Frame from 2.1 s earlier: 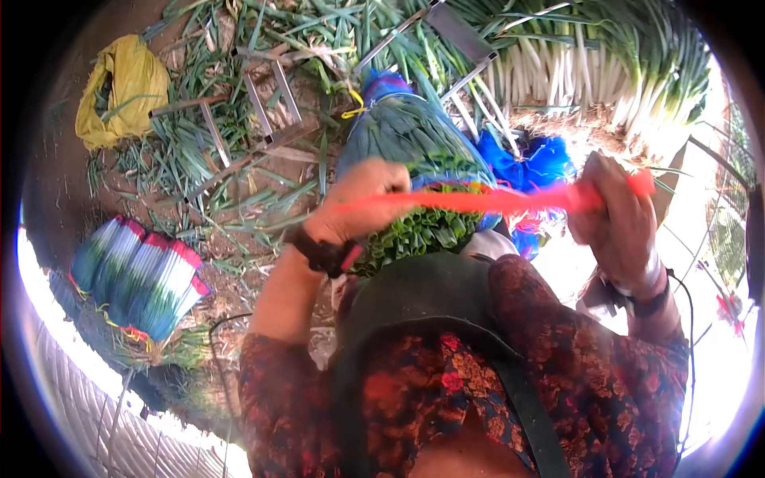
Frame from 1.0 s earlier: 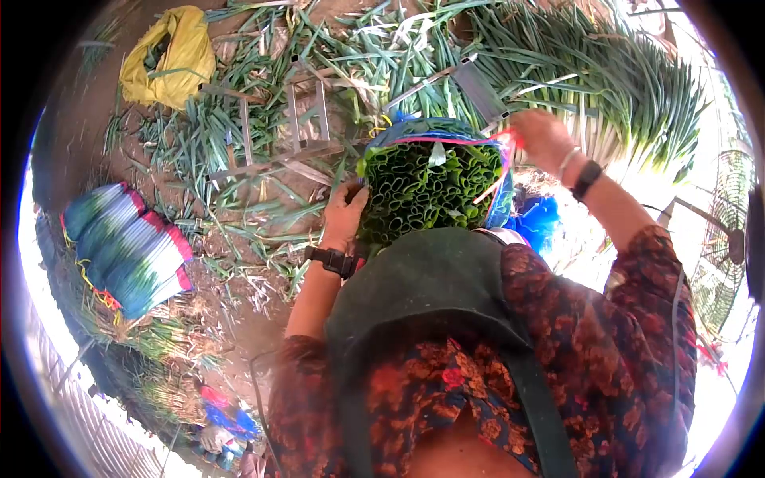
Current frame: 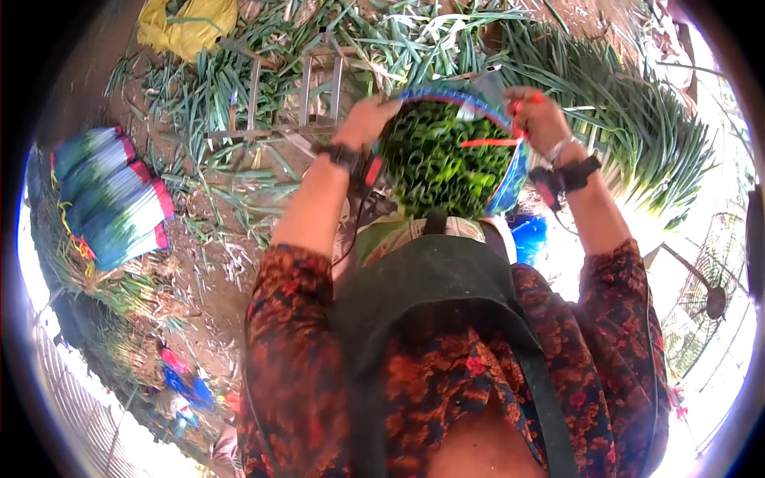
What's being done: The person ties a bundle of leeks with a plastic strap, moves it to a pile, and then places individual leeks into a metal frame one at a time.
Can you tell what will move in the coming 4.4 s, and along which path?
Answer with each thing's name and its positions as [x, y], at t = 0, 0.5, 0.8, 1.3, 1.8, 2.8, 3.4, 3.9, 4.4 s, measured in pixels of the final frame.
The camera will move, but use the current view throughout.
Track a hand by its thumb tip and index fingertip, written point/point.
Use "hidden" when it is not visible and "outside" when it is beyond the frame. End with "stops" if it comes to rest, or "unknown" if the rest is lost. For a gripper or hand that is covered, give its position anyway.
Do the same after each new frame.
leek bundle in blue mesh bag: [449, 153] [434, 92] [419, 90] [420, 168] [422, 201] [497, 190] [518, 184] [506, 184] [482, 197]
red plastic strap: [508, 139] [481, 49] [451, 64] [467, 161] [532, 236] [596, 129] [595, 123] [574, 121] [609, 148]
left hand: [399, 104]/[386, 101] [363, 119]/[362, 115] [369, 109]/[372, 106] [390, 204]/[394, 197] [530, 248]/[544, 229] [533, 105]/[536, 106] [549, 121]/[546, 124] [520, 109]/[515, 118] [531, 137]/[533, 116]
right hand: [516, 109]/[504, 95] [507, 26]/[499, 17] [475, 37]/[467, 29] [482, 138]/[470, 132] [532, 235]/[511, 230] [612, 127]/[603, 115] [626, 117]/[612, 102] [612, 135]/[604, 123] [646, 140]/[624, 130]

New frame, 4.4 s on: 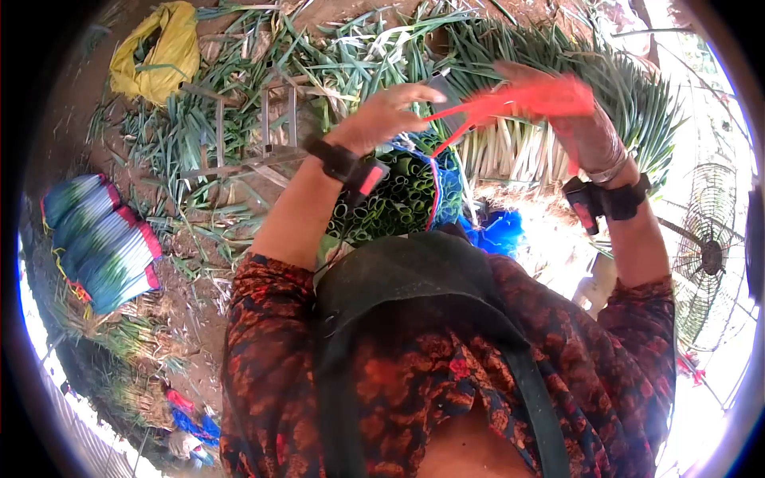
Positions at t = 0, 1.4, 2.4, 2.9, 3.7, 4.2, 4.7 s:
leek bundle in blue mesh bag: [400, 191] [378, 197] [374, 229] [371, 211] [371, 200] [373, 211] [368, 222]
red plastic strap: [490, 105] [278, 260] [314, 257] stops
yellow plastic strap: hidden [340, 138] [356, 164] [357, 174] [357, 180] [376, 193] [391, 182]
left hand: [434, 123]/[439, 104] [228, 264]/[222, 264] [333, 177]/[330, 179] [321, 202]/[321, 201] [301, 232]/[296, 233] [296, 242]/[297, 242] [381, 174]/[384, 161]
right hand: [543, 87]/[519, 86] [430, 187]/[421, 167] [401, 172]/[403, 169] [417, 183]/[415, 191] [438, 208]/[437, 210] [425, 206]/[424, 212] [423, 191]/[425, 197]

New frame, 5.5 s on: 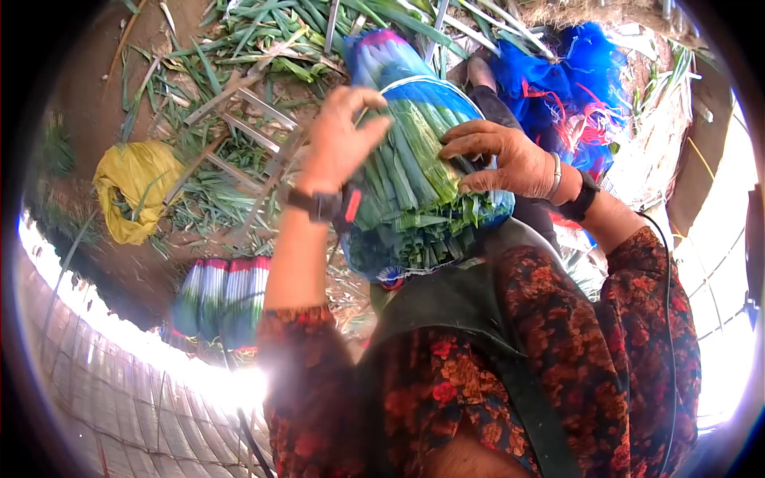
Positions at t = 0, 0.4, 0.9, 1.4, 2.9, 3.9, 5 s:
leek bundle in blue mesh bag: [418, 161] [415, 166] [410, 194] [414, 211] [418, 97] [416, 94] [412, 102]
left hand: [387, 125]/[379, 107] [418, 238]/[409, 216] [383, 207]/[387, 200] [409, 195]/[401, 178] [399, 90]/[404, 78] [406, 134]/[404, 121] [389, 92]/[385, 90]
right hand: [468, 181]/[449, 152] [497, 193]/[495, 189] [484, 225]/[486, 217] [454, 201]/[456, 185] [449, 120]/[433, 104] [466, 110]/[455, 103] [436, 128]/[429, 110]

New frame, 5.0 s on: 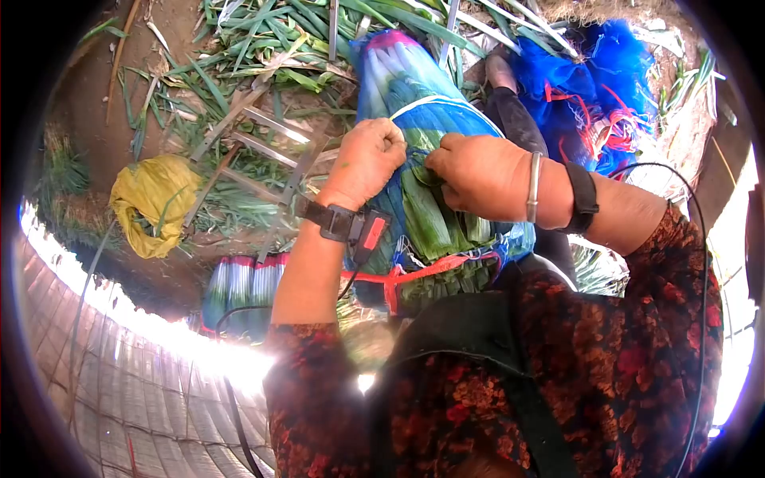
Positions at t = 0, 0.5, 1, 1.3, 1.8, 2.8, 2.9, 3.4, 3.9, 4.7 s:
leek bundle in blue mesh bag: [424, 167] [446, 174] [453, 183] [449, 189] [430, 211] [415, 259] [427, 236] [440, 283] [362, 311] [372, 276]
yellow plastic strap: [409, 106] [409, 106] [409, 106] [409, 106] [420, 156] [407, 196] [410, 182] [324, 251] [324, 227] [327, 210]
left hand: [400, 146]/[395, 143] [411, 147]/[407, 145] [408, 171]/[408, 168] [414, 253]/[413, 243] [355, 191]/[347, 196] [335, 219]/[328, 217] [342, 231]/[336, 230] [472, 230]/[487, 202] [457, 205]/[466, 195] [358, 254]/[354, 239]
right hand: [452, 196]/[444, 172] [439, 123]/[445, 115] [575, 170]/[564, 170] [515, 136]/[512, 124] [503, 165]/[514, 173] [531, 214]/[537, 212] [537, 168]/[538, 161] [491, 232]/[498, 219] [480, 351]/[492, 342] [335, 229]/[336, 202]

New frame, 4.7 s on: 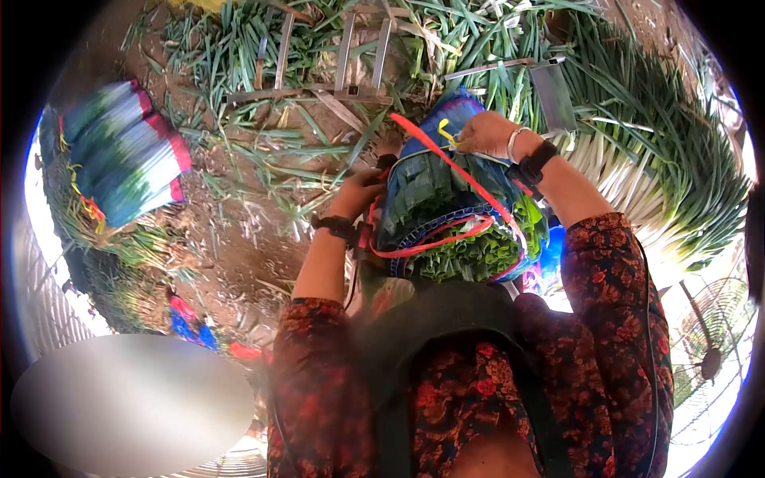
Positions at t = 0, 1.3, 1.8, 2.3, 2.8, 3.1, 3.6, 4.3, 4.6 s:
leek bundle in blue mesh bag: [452, 203] [449, 200] [481, 202] [507, 196] [493, 184] [484, 179] [472, 144] [496, 98] [479, 87]
yellow plastic strap: [447, 137] [426, 131] [559, 225] [615, 155] [594, 148] [563, 181] [501, 152] [519, 37] [492, 44]
left hand: [382, 185]/[382, 173] [389, 205]/[385, 214] [438, 182]/[453, 155] [582, 178]/[614, 150] [559, 159]/[552, 152] [553, 182]/[552, 166] [395, 165]/[393, 156] [406, 129]/[405, 117] [402, 143]/[396, 139]
right hand: [458, 152]/[466, 143] [450, 115]/[456, 129] [608, 233]/[614, 265] [642, 148]/[648, 185] [630, 159]/[626, 133] [565, 189]/[567, 182] [512, 159]/[504, 151] [524, 9]/[532, 31] [491, 20]/[496, 42]

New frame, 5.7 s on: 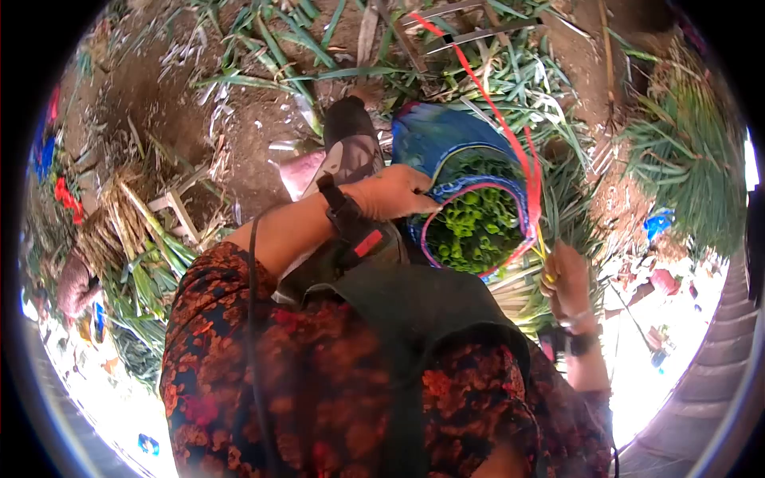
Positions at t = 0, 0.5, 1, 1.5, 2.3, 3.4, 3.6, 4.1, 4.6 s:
leek bundle in blue mesh bag: [464, 191] [473, 162] [477, 175] [489, 117] [473, 168] [485, 161] [481, 160] [477, 169] [468, 161]
red plastic strap: [512, 137] [512, 137] [512, 137] [512, 137] [484, 156] [717, 261] [722, 197] [503, 47] [528, 94]
yellow plastic strap: [545, 257] [573, 340] [621, 336] [625, 279] [601, 136] [581, 90] [585, 75] [619, 154] [619, 154]
left hand: [439, 210]/[414, 205] [545, 333]/[559, 321] [588, 314]/[570, 298] unknown
right hand: [559, 246]/[555, 261] [591, 350]/[579, 366] [673, 391]/[663, 397] unknown

